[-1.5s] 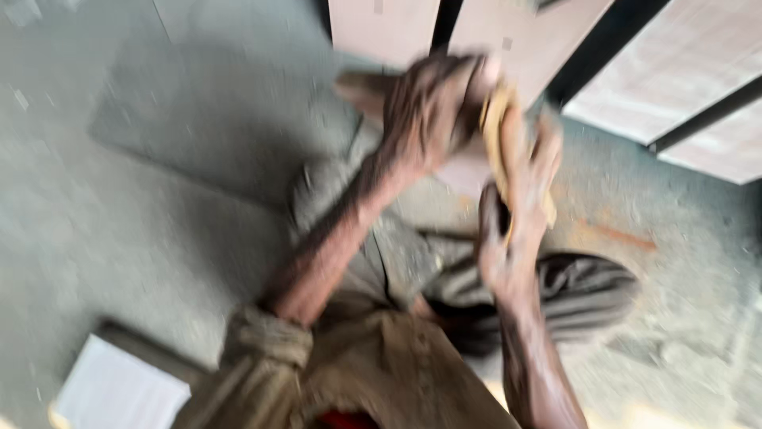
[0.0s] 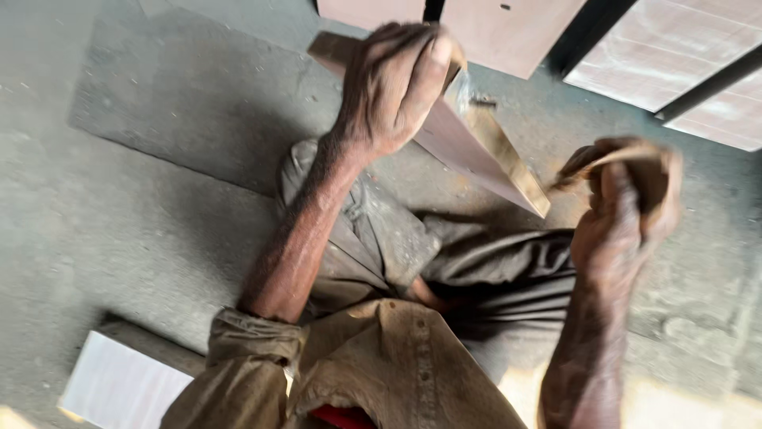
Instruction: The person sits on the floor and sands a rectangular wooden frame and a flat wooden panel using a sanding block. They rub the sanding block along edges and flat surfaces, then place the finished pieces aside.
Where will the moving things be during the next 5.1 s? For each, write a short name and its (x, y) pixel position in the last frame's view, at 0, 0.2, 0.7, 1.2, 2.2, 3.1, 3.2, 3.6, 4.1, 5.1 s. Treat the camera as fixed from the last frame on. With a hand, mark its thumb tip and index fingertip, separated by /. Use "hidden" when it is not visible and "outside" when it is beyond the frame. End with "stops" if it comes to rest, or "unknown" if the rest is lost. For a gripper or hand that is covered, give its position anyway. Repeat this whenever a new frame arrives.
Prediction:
rectangular metal panel with pink face and raised rim: (450, 133) (449, 131) (438, 131) (435, 127) (466, 136) (450, 117) (450, 116) (464, 107) (441, 112) (579, 165)
piece of brown sandpaper: (625, 173) (555, 119) (516, 108) (479, 101) (533, 156) (567, 187) (538, 171) (514, 154) (545, 184) outside
left hand: (440, 50)/(451, 66) (436, 66)/(448, 86) (418, 88)/(429, 111) (408, 81)/(418, 102) (358, 60)/(370, 81) (347, 60)/(361, 44) (354, 47)/(367, 56) (375, 17)/(389, 42) (331, 18)/(347, 44) (402, 99)/(413, 108)
right hand: (609, 164)/(612, 150) (521, 130)/(536, 107) (476, 134)/(497, 94) (453, 136)/(456, 120) (510, 194)/(537, 160) (567, 200)/(590, 173) (535, 175)/(562, 144) (521, 157)/(543, 117) (576, 171)/(574, 164) outside

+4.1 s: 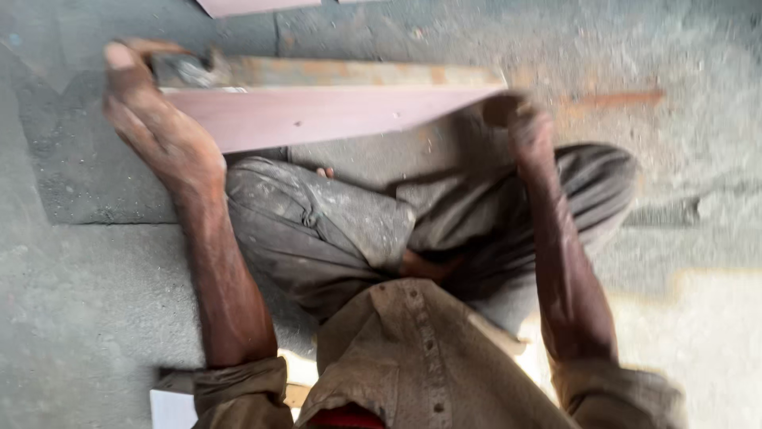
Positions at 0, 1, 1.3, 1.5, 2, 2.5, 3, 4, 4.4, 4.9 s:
rectangular metal panel with pink face and raised rim: (321, 101) (507, 91) (456, 104) (369, 144) (308, 143) (300, 137) (311, 141) (318, 145) (314, 148) (315, 150)
piece of brown sandpaper: (502, 110) outside outside (727, 60) (480, 130) (412, 162) (364, 183) (402, 171) (451, 120) (395, 168)
left hand: (119, 74)/(184, 74) (306, 85)/(332, 84) (410, 95)/(339, 21) (283, 63)/(253, 40) (198, 136)/(186, 113) (209, 147)/(184, 115) (213, 148)/(204, 133) (221, 149)/(203, 131) (215, 152)/(194, 126) (217, 150)/(207, 130)
right hand: (529, 83)/(529, 73) outside (550, 74)/outside (710, 116)/(703, 36) (479, 148)/(479, 106) (428, 160)/(417, 124) (401, 194)/(387, 167) (447, 153)/(414, 150) (461, 140)/(451, 111) (397, 198)/(384, 169)

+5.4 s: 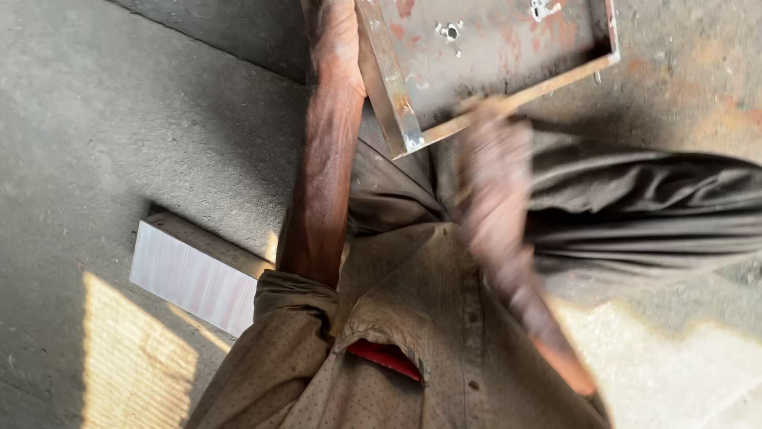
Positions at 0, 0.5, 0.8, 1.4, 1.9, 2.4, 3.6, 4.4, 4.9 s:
rectangular metal panel with pink face and raised rim: (476, 42) (463, 42) (448, 42) (437, 45) (441, 43) (446, 35) (452, 36) (473, 33) (510, 15)
piece of brown sandpaper: (482, 117) (558, 81) (579, 77) (581, 77) (569, 83) (582, 46) (588, 49) (521, 111) (557, 126)
right hand: (486, 152)/(491, 108) (512, 120)/(558, 64) (534, 117)/(570, 69) (552, 103)/(582, 68) (555, 110)/(580, 80) (550, 53)/(578, 49) (553, 63)/(573, 57) (482, 148)/(495, 98) (552, 153)/(563, 108)

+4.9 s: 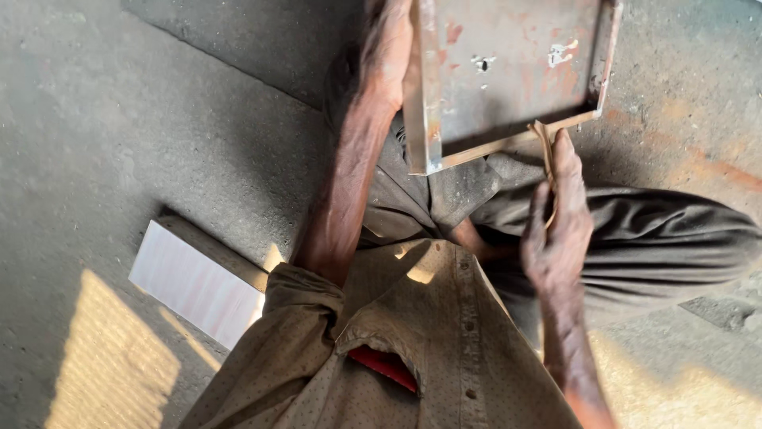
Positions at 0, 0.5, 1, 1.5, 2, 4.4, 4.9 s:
rectangular metal panel with pink face and raised rim: (506, 62) (585, 68) (605, 68) (603, 67) (591, 60) hidden (621, 67)
piece of brown sandpaper: (544, 155) (516, 28) (541, 56) (509, 140) (495, 131) (579, 218) outside
right hand: (539, 178)/(550, 140) (491, 109)/(530, 34) (498, 148)/(542, 78) (481, 165)/(531, 95) (466, 173)/(510, 107) (568, 244)/(588, 202) (495, 104)/(555, 18)

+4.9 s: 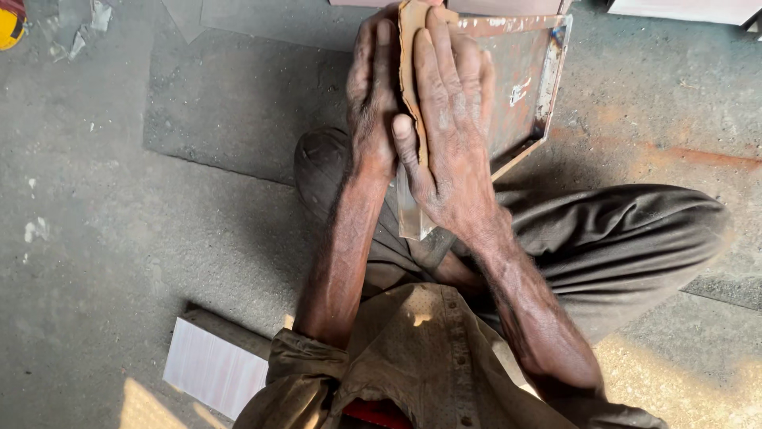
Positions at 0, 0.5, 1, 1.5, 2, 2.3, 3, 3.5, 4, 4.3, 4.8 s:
rectangular metal panel with pink face and raised rim: (498, 101) (475, 99) (423, 115) (402, 128) (395, 123) (394, 121) (392, 123) (394, 121) (392, 120) (390, 114) (388, 109)
piece of brown sandpaper: (412, 72) (404, 159) (503, 181) (543, 134) (545, 120) (556, 131) (546, 125) (544, 128) (520, 93) (532, 102) (523, 94)
left hand: (379, 38)/(410, 19) (374, 39)/(408, 23) (304, 64)/(326, 42) (323, 109)/(297, 85) (324, 107)/(299, 82) (323, 110)/(299, 88) (322, 107)/(298, 84) (321, 104)/(299, 80) (321, 110)/(298, 87) (321, 108)/(297, 82) (321, 102)/(296, 75)
right hand: (396, 156)/(420, 84) (395, 162)/(409, 93) (504, 208)/(504, 177) (544, 140)/(548, 114) (536, 134)/(539, 110) (548, 138)/(544, 119) (555, 138)/(540, 115) (555, 135)/(541, 115) (523, 103)/(523, 83) (531, 105)/(529, 90) (525, 101)/(520, 88)

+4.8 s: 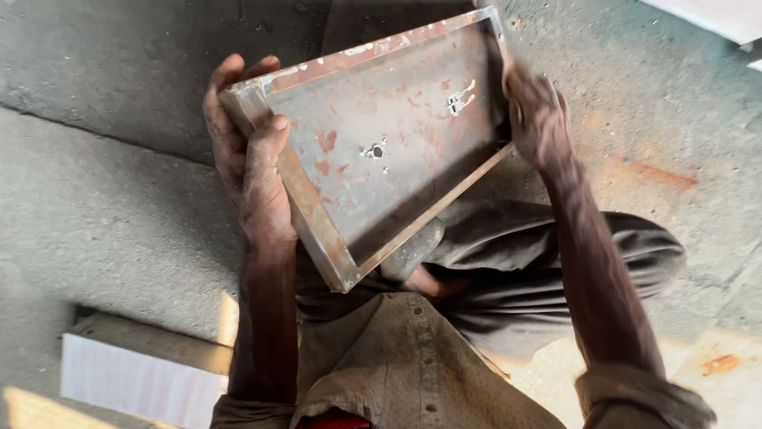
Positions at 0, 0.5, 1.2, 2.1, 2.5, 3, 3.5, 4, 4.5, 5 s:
rectangular metal panel with pink face and raised rim: (381, 143) (379, 141) (387, 135) (380, 137) (384, 146) (389, 150) (407, 138) (389, 148) (385, 148) (382, 153)
piece of brown sandpaper: (512, 83) (509, 67) (500, 14) (502, 22) (504, 33) (442, 37) (313, 66) (368, 50) (382, 42) (490, 15)
left hand: (284, 125)/(236, 68) (285, 122)/(238, 69) (293, 124)/(249, 70) (292, 123)/(249, 67) (295, 123)/(251, 73) (255, 110)/(256, 63) (252, 105)/(266, 55) (243, 105)/(266, 50) (243, 109)/(270, 57) (231, 110)/(264, 61)
right hand: (513, 94)/(509, 74) (517, 92)/(514, 71) (503, 44)/(499, 6) (507, 39)/(504, 7) (516, 43)/(514, 24) (445, 63)/(452, 18) (376, 123)/(322, 81) (378, 111)/(343, 68) (395, 102)/(346, 57) (486, 24)/outside

